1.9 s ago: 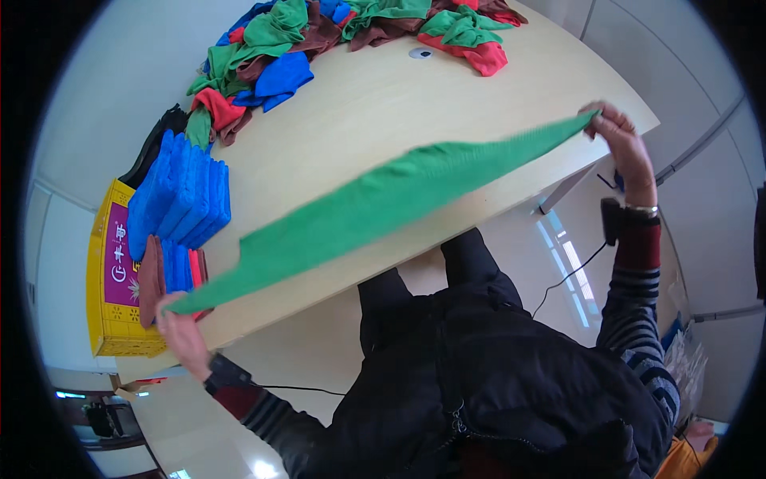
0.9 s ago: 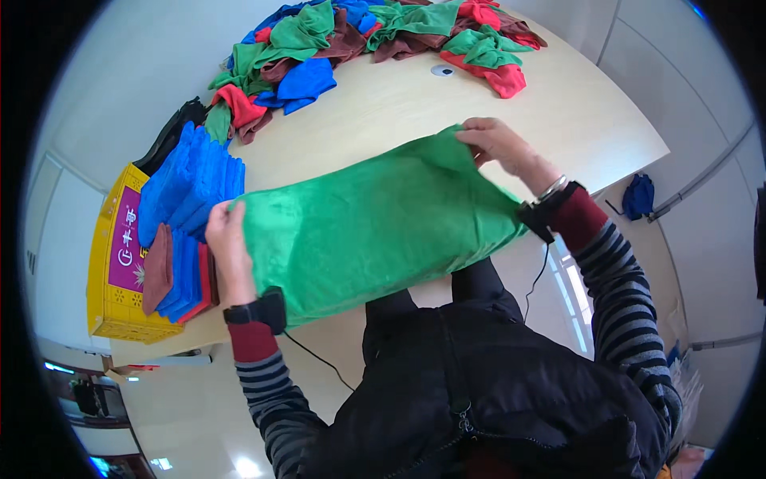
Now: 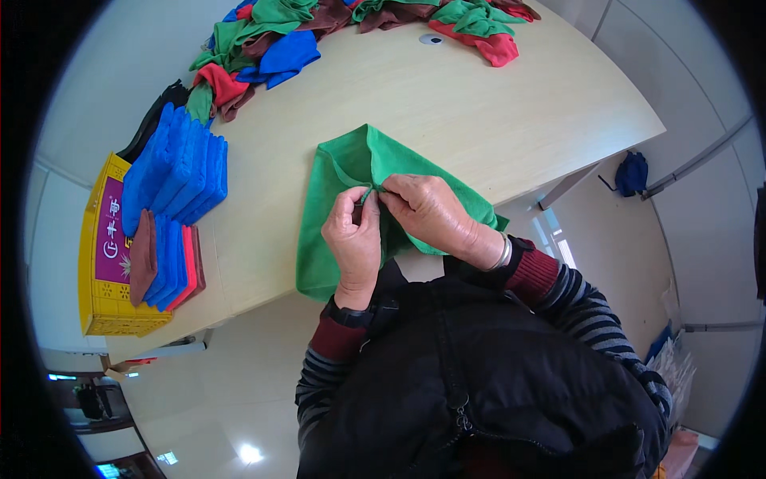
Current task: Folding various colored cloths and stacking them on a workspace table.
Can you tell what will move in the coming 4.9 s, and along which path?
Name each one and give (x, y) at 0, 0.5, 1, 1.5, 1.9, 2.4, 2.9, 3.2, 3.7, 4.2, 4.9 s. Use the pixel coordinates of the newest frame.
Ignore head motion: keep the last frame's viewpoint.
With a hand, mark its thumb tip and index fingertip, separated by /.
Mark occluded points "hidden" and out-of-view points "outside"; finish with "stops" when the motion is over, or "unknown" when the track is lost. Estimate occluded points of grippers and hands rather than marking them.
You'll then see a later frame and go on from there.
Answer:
green cloth: (359, 168) (359, 171) (372, 205) (388, 158) (403, 51) (311, 114) (425, 88) (422, 96) (385, 151) (384, 161) (383, 161)
left hand: (372, 193)/(366, 191) (382, 218)/(382, 188) (331, 132)/(327, 129) (257, 90)/(254, 95) (189, 28)/(189, 33) (160, 44)/(171, 40) outside (271, 44)/(285, 35) (323, 232)/(324, 222) (325, 263)/(326, 252) (338, 257)/(337, 248)
right hand: (385, 196)/(393, 195) (392, 202)/(403, 199) (417, 198)/(420, 194) (531, 94)/(525, 89) (554, 4)/outside (474, 90)/(453, 85) (602, 71)/(586, 60) (443, 194)/(440, 179) (343, 237)/(344, 233) (497, 167)/(489, 148) (498, 167)/(492, 160)

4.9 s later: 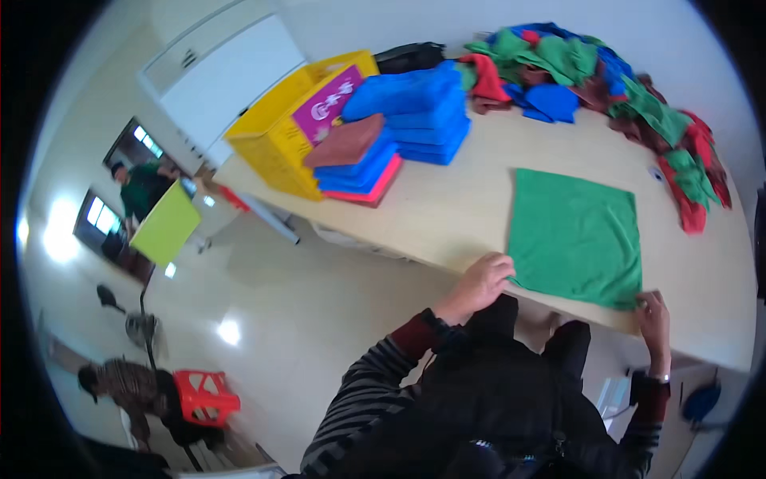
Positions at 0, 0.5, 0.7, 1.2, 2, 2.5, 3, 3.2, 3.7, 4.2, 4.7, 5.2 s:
green cloth: (574, 237) (574, 235) (560, 231) (567, 239) (562, 240) (554, 239) stops
left hand: (501, 278)/(506, 271) (505, 281)/(511, 273) (491, 275)/(496, 269) (493, 280)/(502, 274) (487, 280)/(495, 274) (590, 233)/(597, 223) (614, 215)/(617, 191) (613, 206)/(614, 183) (589, 255)/(599, 227) (492, 245)/(493, 217) (535, 207)/(532, 184) unknown
right hand: (640, 301)/(640, 293) (645, 286)/(648, 289) (640, 275)/(638, 275) (637, 288)/(639, 282) (638, 297)/(636, 294) (604, 279)/(620, 260) (598, 296)/(616, 273) (598, 312)/(617, 287) (600, 266)/(615, 245) (602, 274)/(616, 253) (555, 205)/(562, 184) (617, 214)/(627, 201)

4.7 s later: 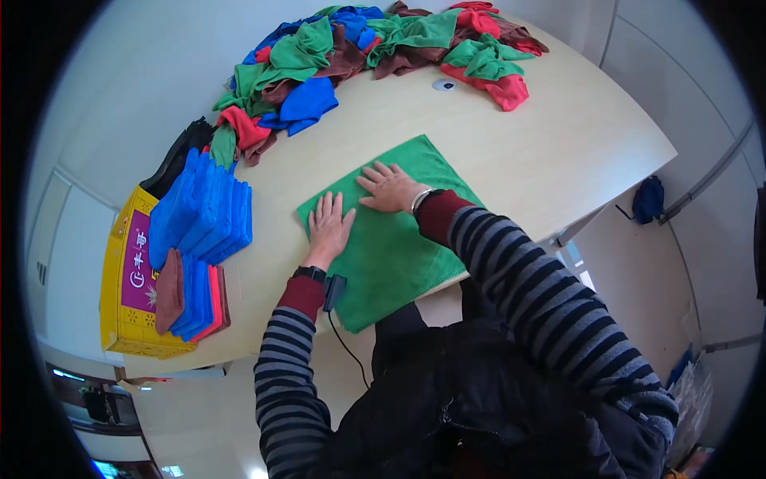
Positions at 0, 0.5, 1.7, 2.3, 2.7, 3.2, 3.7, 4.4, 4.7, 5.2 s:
right hand: (365, 199)/(361, 173) (433, 157)/(438, 136) (433, 238)/(434, 205) (436, 227)/(439, 193) (442, 255)/(447, 219) unknown

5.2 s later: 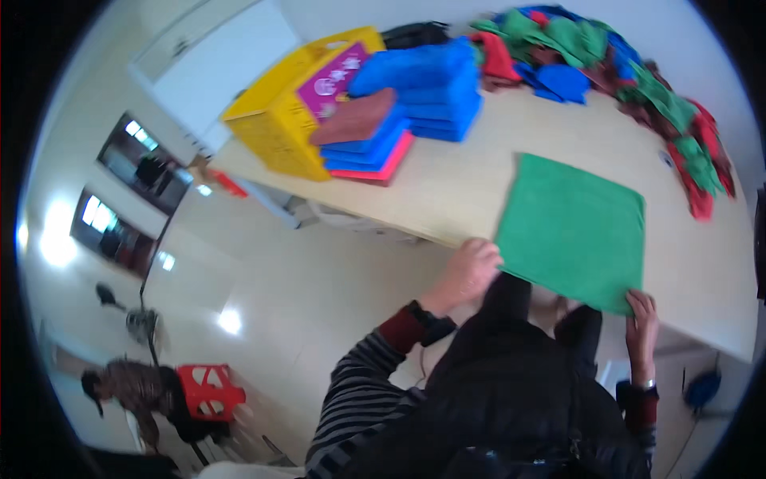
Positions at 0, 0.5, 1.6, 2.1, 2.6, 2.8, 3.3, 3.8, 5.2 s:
green cloth: (574, 231) (574, 233) (572, 213) (566, 221) stops
left hand: (496, 269)/(497, 263) (489, 232)/(492, 228) (522, 200)/(524, 180) (495, 223)/(508, 211) (667, 408)/(666, 394) (672, 454)/(682, 426) unknown
right hand: (633, 315)/(630, 295) (642, 295)/(642, 291) (632, 235)/(638, 231) (634, 256)/(641, 241) (619, 250)/(626, 231) (613, 253)/(621, 237) stops

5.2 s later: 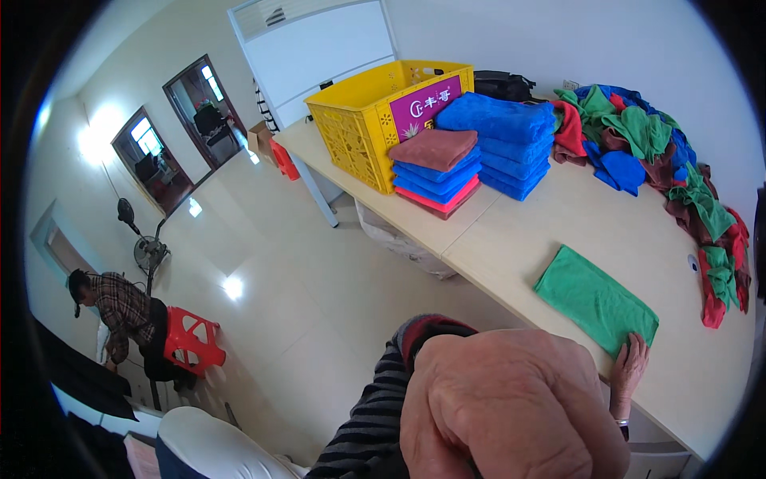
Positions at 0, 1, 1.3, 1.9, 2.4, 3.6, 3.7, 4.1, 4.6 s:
left hand: outside (563, 268)/(534, 296) (578, 281)/(577, 282) (576, 312)/(585, 295) (577, 315)/(584, 298) (578, 292)/(585, 271) (571, 282)/(575, 259) (589, 314)/(594, 289) unknown
right hand: (627, 347)/(634, 335) (622, 350)/(631, 339) (622, 344)/(631, 332) (625, 351)/(633, 341) (570, 324)/(589, 303) (630, 322)/(643, 308) (638, 325)/(652, 312) (623, 335)/(637, 316) (632, 335)/(641, 317)

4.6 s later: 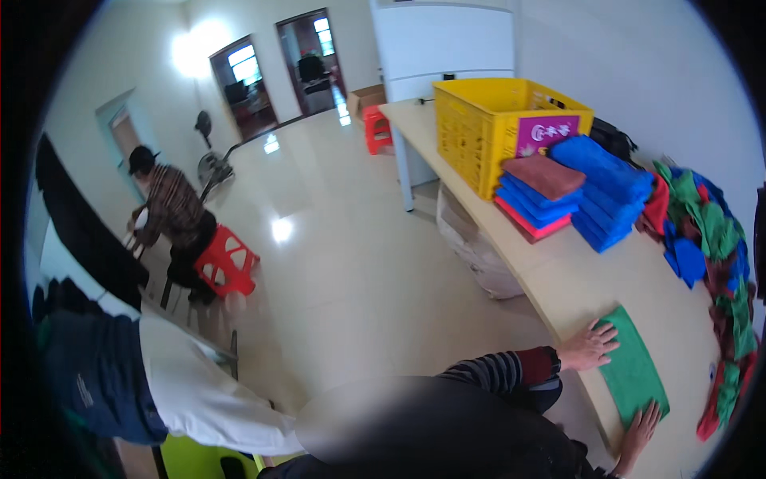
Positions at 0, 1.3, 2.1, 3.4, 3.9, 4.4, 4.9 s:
green cloth: (632, 365) (632, 365) (632, 365) (632, 365) (627, 376) (639, 371) (635, 385)
right hand: (640, 415)/(654, 402) (608, 425)/(630, 406) (622, 432)/(641, 420) (638, 409)/(656, 399) (626, 370)/(643, 364) (614, 365)/(631, 356) (580, 404)/(601, 386)

